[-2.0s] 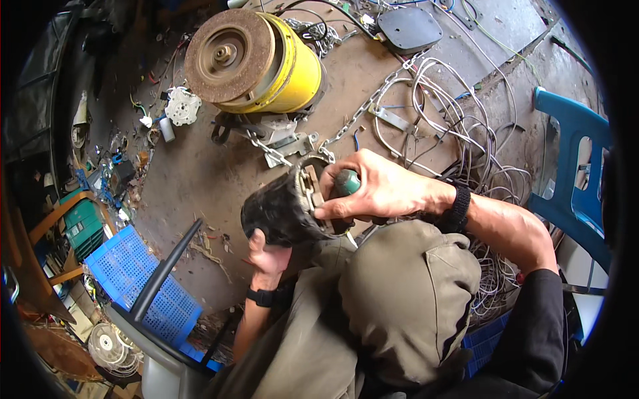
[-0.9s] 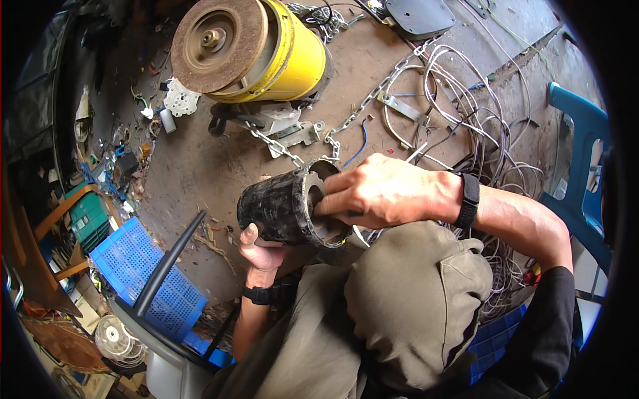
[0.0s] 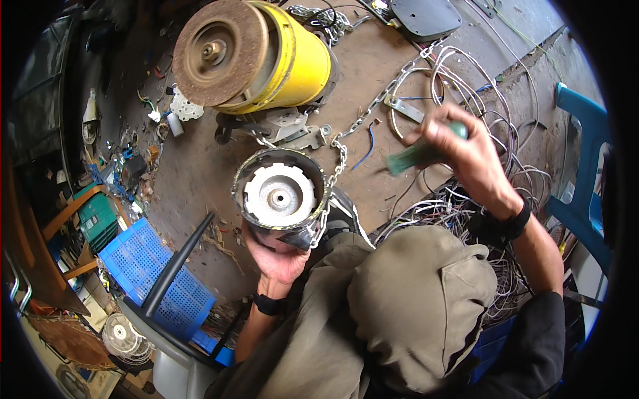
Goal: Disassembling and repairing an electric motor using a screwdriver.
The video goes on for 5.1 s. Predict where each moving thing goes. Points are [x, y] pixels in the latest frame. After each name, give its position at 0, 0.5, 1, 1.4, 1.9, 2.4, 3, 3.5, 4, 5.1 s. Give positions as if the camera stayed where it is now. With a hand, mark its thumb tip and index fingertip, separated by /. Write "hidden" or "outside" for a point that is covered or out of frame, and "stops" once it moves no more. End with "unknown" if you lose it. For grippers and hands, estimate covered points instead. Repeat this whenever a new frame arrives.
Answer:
black cylindrical motor housing: [282, 198] [269, 200] [280, 199] [298, 202] [312, 194] [344, 219] [374, 206] [374, 194] [390, 190] [402, 193]
green-handled screwdriver: [414, 157] [406, 215] [389, 223] [383, 226] [392, 212] [421, 176] [395, 161] [411, 142] [425, 142] [438, 144]
notched metal rotor disc: [280, 198] [263, 195] [278, 198] [296, 203] [309, 195] hidden hidden hidden hidden hidden
left hand: [242, 216]/[286, 195] [242, 219]/[304, 200] [250, 220]/[305, 203] [258, 228]/[313, 206] [256, 221]/[305, 195] [350, 262]/[342, 211] [364, 235]/[382, 164] [385, 217]/[335, 162] [393, 237]/[367, 177] [347, 211]/[349, 221]
right hand: [426, 128]/[421, 129] [421, 235]/[410, 204] [386, 242]/[396, 227] [374, 240]/[389, 234] [387, 225]/[411, 215] [400, 208]/[399, 193] [386, 203]/[387, 167] [403, 187]/[397, 149] [420, 181]/[406, 144] [434, 177]/[416, 142]

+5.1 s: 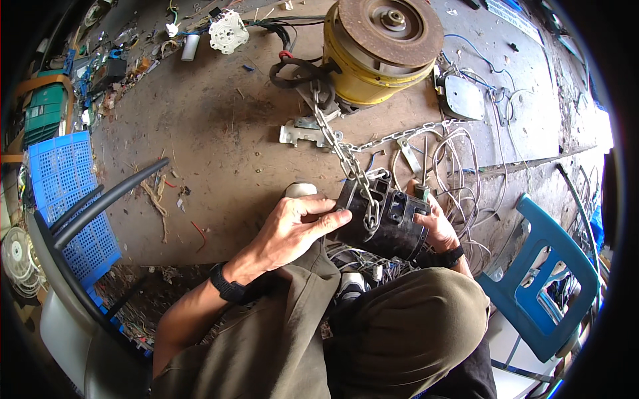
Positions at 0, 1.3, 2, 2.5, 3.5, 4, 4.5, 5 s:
black cylindrical motor housing: [384, 219] [386, 214] [379, 221] [376, 229] [413, 196] [420, 197] [393, 228] [364, 238]
green-handled screwdriver: [421, 194] [435, 198] [429, 200] [428, 209] [451, 193] [445, 187] [431, 200] [419, 200]
steel link chain: [351, 168] [351, 168] [351, 168] [351, 168] [371, 172] [377, 163] [412, 144] [353, 171]
left hand: [344, 215]/[334, 226] [346, 226]/[334, 208] [327, 231]/[323, 209] [319, 229]/[317, 213] [356, 179]/[363, 168] [388, 229]/[386, 219] [384, 176]/[414, 162] [356, 196]/[339, 161]
right hand: [410, 218]/[400, 184] [400, 246]/[401, 189] [387, 261]/[392, 187] [392, 265]/[394, 194] [420, 231]/[443, 185] [419, 227]/[441, 176] [409, 228]/[399, 207] [405, 230]/[375, 235]

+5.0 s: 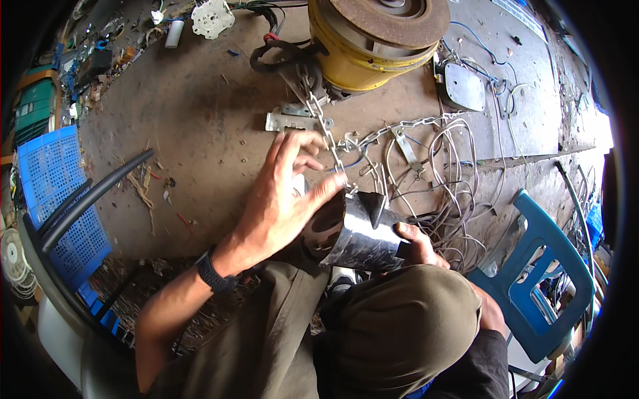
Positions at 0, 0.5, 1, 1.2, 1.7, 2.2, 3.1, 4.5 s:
black cylindrical motor housing: [354, 232] [331, 227] [313, 245] [304, 243] [309, 245] [322, 232] [304, 244] [303, 264]
green-handled screwdriver: [413, 195] [399, 194] [386, 194] [392, 196] [396, 194] [390, 204] [382, 192] [360, 227]
steel link chain: [341, 165] [308, 167] stops
notched metal rotor disc: hidden hidden hidden hidden [292, 235] [321, 231] hidden hidden
left hand: [345, 190]/[327, 152] [322, 238]/[310, 195] [292, 267]/[293, 208] [287, 272]/[285, 211] [306, 278]/[300, 216] [331, 270]/[317, 220] [251, 190]/[313, 184] [248, 228]/[308, 209]
right hand: [398, 225]/[366, 228] [370, 234]/[354, 220] [356, 217]/[350, 204] [357, 225]/[353, 208] [362, 217]/[359, 207] [360, 237]/[357, 206] [322, 267]/[360, 171] [307, 290]/[343, 215]

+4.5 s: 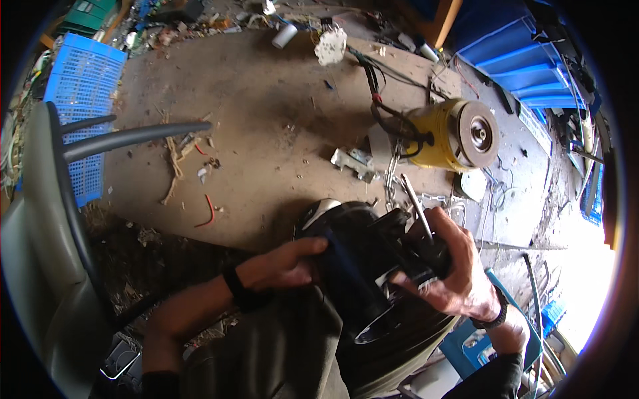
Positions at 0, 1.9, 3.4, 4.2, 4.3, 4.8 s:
black cylindrical motor housing: [364, 269] [366, 244] [398, 250] [402, 262] [397, 259] [391, 264]
green-handled screwdriver: [432, 244] [426, 224] [452, 224] [458, 227] [455, 228] [443, 234]
notched metal rotor disc: hidden hidden [340, 241] [333, 260] [330, 255] [325, 276]
left hand: [320, 234]/[352, 235] [327, 203]/[357, 220] [340, 261]/[348, 242] [319, 299]/[338, 243] [321, 290]/[338, 240] [317, 302]/[331, 260]
right hand: [392, 278]/[419, 238] [388, 289]/[417, 211] [423, 292]/[436, 212] [428, 313]/[447, 204] [427, 315]/[454, 201] [416, 305]/[432, 220]

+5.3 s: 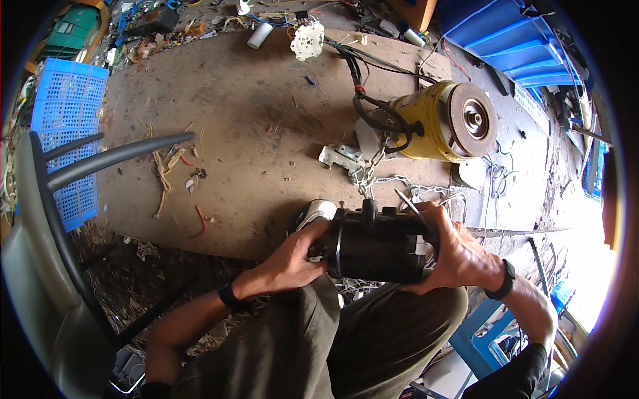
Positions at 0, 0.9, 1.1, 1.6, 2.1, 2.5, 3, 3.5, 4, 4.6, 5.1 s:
black cylindrical motor housing: [377, 245] [357, 272] [359, 269] [368, 237] [381, 231] [361, 222] [370, 211] [373, 213] [376, 214] stops
green-handled screwdriver: [427, 227] [407, 249] [404, 241] [419, 212] [406, 207] [390, 247] [418, 228] [404, 223] [398, 217] [400, 208] [412, 216]
notched metal rotor disc: [307, 282] [286, 278] [288, 272] [319, 254] [354, 234] [354, 225] [366, 213] [371, 213] [372, 214] [375, 212] [384, 218]
left hand: [338, 263]/[341, 231] [295, 296]/[295, 263] [301, 288]/[298, 260] [321, 263]/[324, 228] [357, 267]/[349, 235] [359, 252]/[352, 228] [361, 236]/[352, 216] [370, 241]/[364, 222] [368, 249]/[372, 218] [378, 246]/[381, 175] [355, 239]/[359, 188]
right hand: [408, 289]/[414, 212] [393, 306]/[391, 239] [391, 302]/[398, 236] [388, 278]/[408, 196] [399, 259]/[399, 202] [392, 226]/[372, 208] [401, 224]/[404, 221] [388, 229]/[398, 237] [378, 225]/[387, 238] [377, 226]/[393, 229] [394, 222]/[403, 237]

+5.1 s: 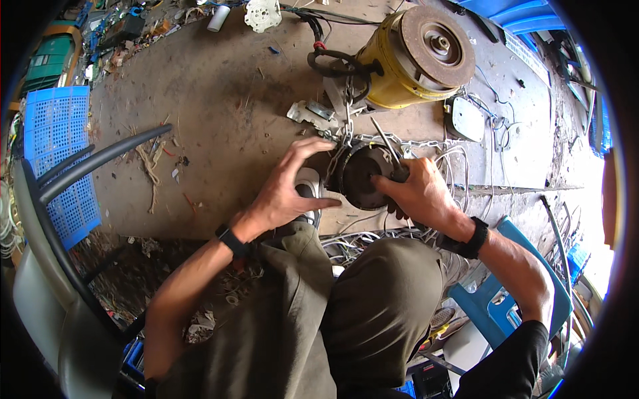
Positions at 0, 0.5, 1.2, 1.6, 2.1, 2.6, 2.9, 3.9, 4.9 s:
black cylindrical motor housing: [363, 175] [378, 170] [402, 182] [404, 178] [406, 178] [403, 174] [397, 174] [388, 168] [388, 173]
green-handled screwdriver: [399, 172] [420, 175] [446, 184] [442, 194] [447, 194] [448, 188] [440, 192] [422, 181] [419, 185]
steel link chain: [345, 138] [325, 148] [349, 158] [341, 138] [350, 144] [353, 137] [354, 135] [349, 130] [350, 123]
notched metal rotor disc: [367, 177] [387, 175] [410, 186] [412, 191] [417, 193] [418, 190] [409, 192] [394, 180] [392, 181]
left hand: [337, 203]/[332, 146] [330, 166]/[331, 161] [349, 184]/[346, 181] [351, 154]/[341, 147] [365, 164]/[364, 155] [371, 156]/[366, 153] [370, 156]/[367, 158] [359, 144]/[351, 138] [365, 142]/[360, 134]
right hand: [378, 180]/[393, 196] [391, 178]/[399, 190] [413, 190]/[426, 200] [421, 200]/[436, 202] [424, 200]/[436, 202] [425, 197]/[435, 196] [417, 197]/[429, 195] [401, 183]/[421, 190] [399, 189]/[422, 191]

